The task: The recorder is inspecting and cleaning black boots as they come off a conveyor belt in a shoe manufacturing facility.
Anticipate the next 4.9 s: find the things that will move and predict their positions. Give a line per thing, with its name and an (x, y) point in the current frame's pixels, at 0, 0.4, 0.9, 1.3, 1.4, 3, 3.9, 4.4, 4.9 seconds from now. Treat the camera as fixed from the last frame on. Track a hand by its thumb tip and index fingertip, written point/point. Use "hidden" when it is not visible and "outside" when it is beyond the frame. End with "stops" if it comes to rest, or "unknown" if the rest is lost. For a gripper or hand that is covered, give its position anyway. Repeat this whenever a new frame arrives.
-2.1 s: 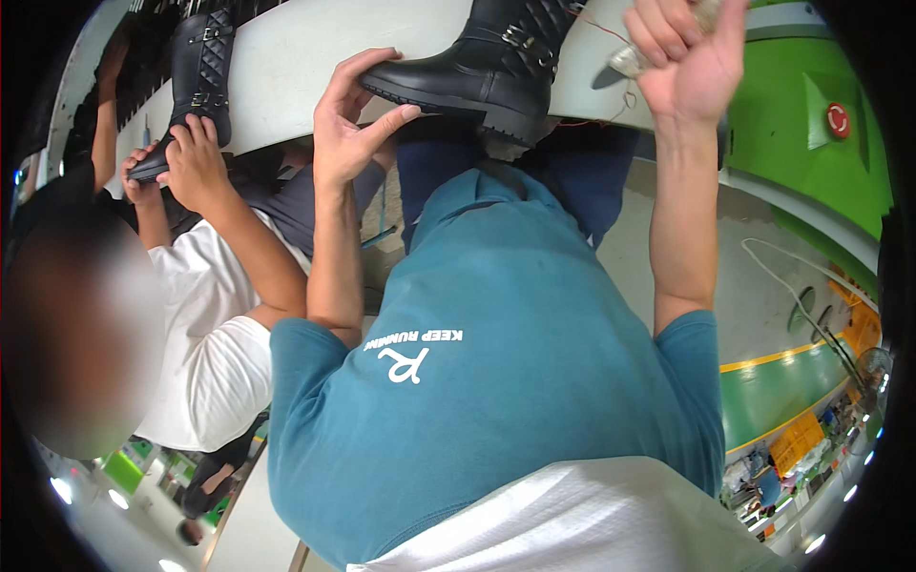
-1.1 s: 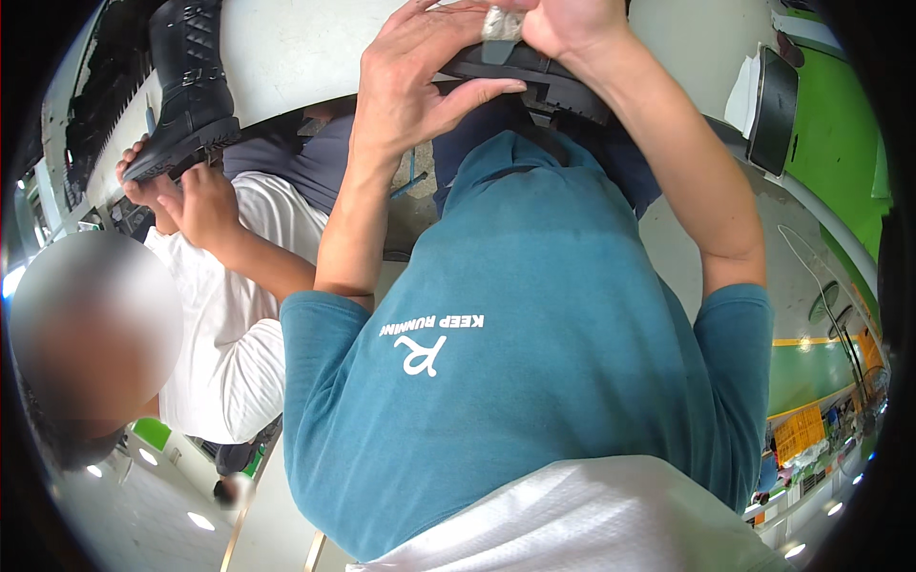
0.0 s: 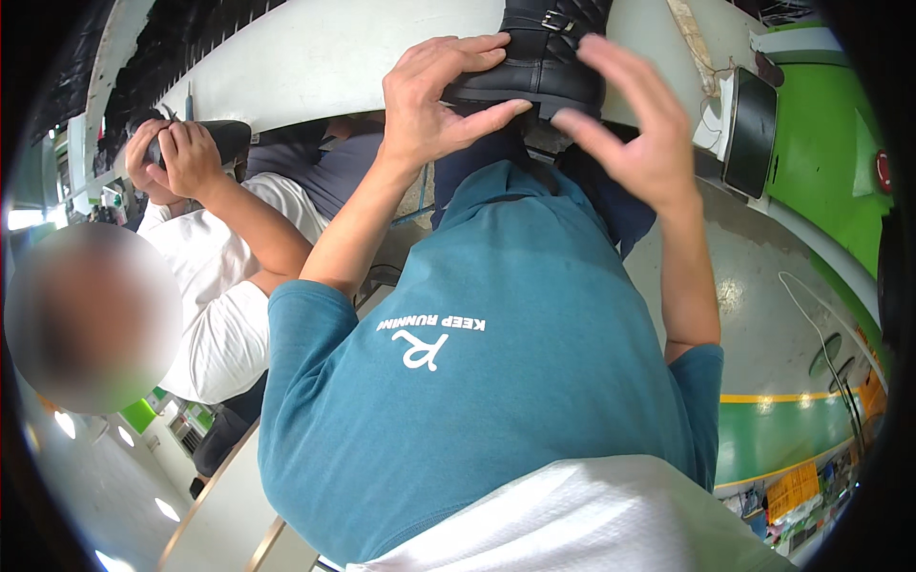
black quilted boot with buckles: (541, 60) (541, 45) (585, 6) outside outside hidden hidden hidden hidden
left hand: (516, 100)/(495, 62) (519, 101)/(495, 64) (541, 16)/(532, 14) (532, 38)/(507, 24) (532, 44)/(500, 25) (506, 160)/(460, 123) (499, 161)/(454, 129) stops
right hand: (567, 109)/(587, 56) (557, 113)/(569, 60) (654, 18)/outside outside outside unknown

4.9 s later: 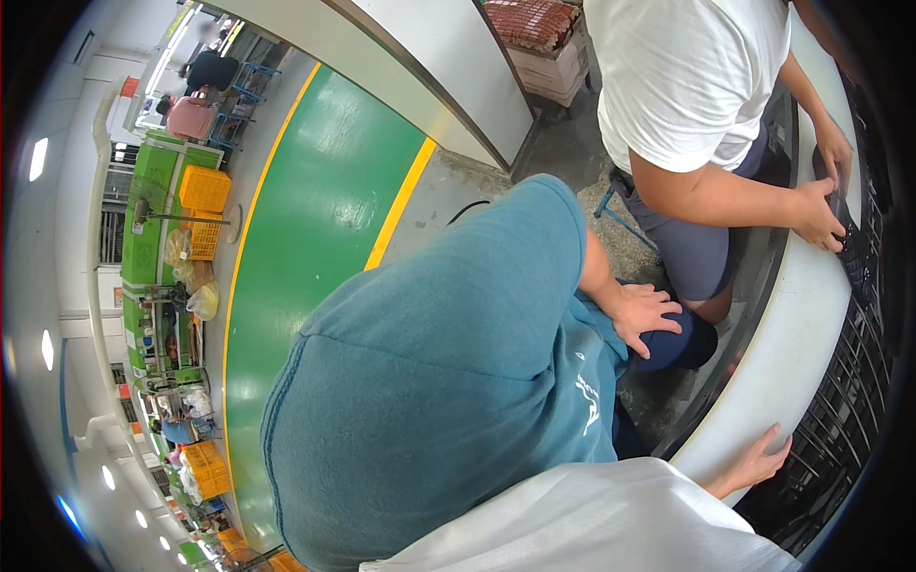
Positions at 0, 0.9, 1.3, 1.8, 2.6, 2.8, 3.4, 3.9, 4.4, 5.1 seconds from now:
left hand: (641, 354)/(677, 330) (640, 355)/(676, 332) (641, 355)/(677, 331) (640, 355)/(677, 331) (641, 353)/(677, 329) (641, 354)/(677, 331) (641, 354)/(677, 329) (641, 355)/(677, 331) (640, 357)/(677, 336) (641, 370)/(677, 364)
right hand: (779, 427)/(790, 436) (777, 431)/(789, 445) (778, 429)/(790, 439) (777, 430)/(786, 437) (779, 430)/(786, 435) (777, 434)/(785, 438) (780, 432)/(793, 446) (782, 435)/(798, 457) (783, 424)/(801, 445) (786, 397)/(803, 415)

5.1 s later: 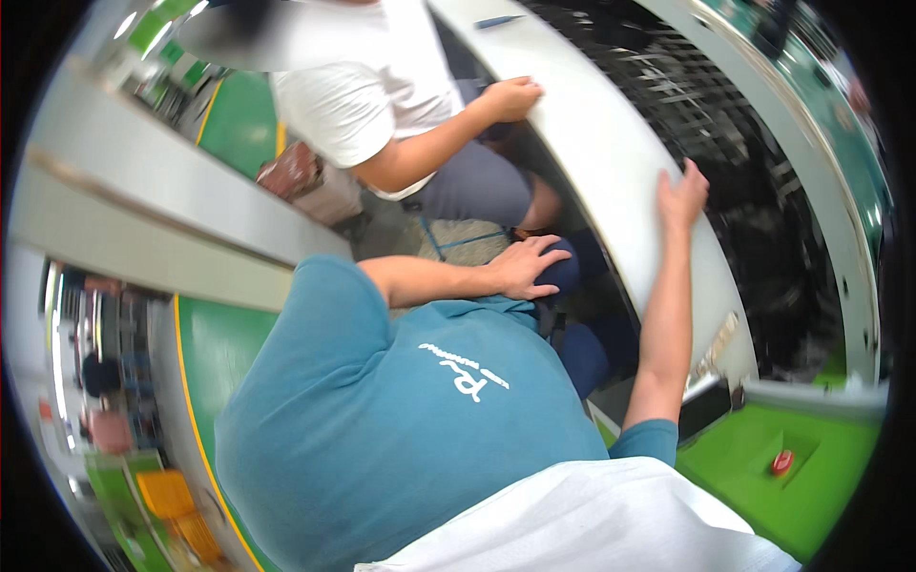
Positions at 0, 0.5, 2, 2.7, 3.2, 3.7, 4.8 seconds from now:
left hand: (553, 292)/(570, 258) (577, 297)/(580, 290) (576, 305)/(577, 303) (665, 128)/(638, 63) (497, 97)/(470, 72) (465, 32)/(395, 2) (592, 339)/(607, 329)

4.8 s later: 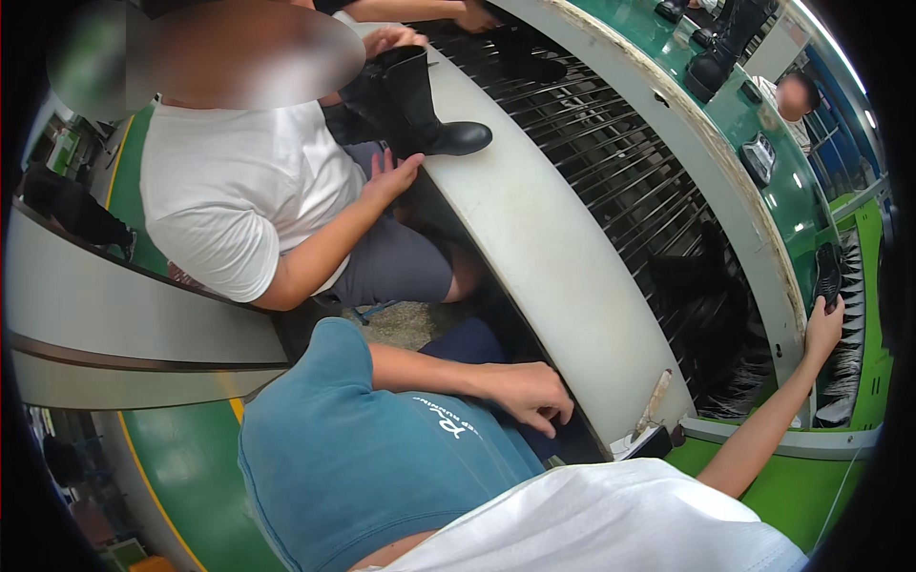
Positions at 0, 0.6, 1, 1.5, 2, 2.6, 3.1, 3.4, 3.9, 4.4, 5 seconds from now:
black rubber sole: (827, 275) (821, 332) (820, 346) (804, 299) (802, 294) (793, 332) (640, 375) (617, 376) (607, 353) stops
plain tall black boot: hidden hidden hidden (698, 277) (698, 277) (698, 277) (698, 277) (698, 277) (698, 277) (698, 277) (684, 256)
left hand: (546, 436)/(558, 422) (595, 109)/(546, 47) (660, 83)/(618, 17) (846, 251)/(864, 157) unknown
right hand: (823, 297)/(837, 293) (822, 317)/(830, 304) (821, 331)/(830, 323) (791, 340)/(805, 330) (785, 326)/(797, 316) (760, 342)/(785, 348) (698, 359)/(704, 363) (691, 367)/(676, 358) (667, 352)/(668, 352) (677, 304)/(707, 298) (648, 272)/(671, 269)

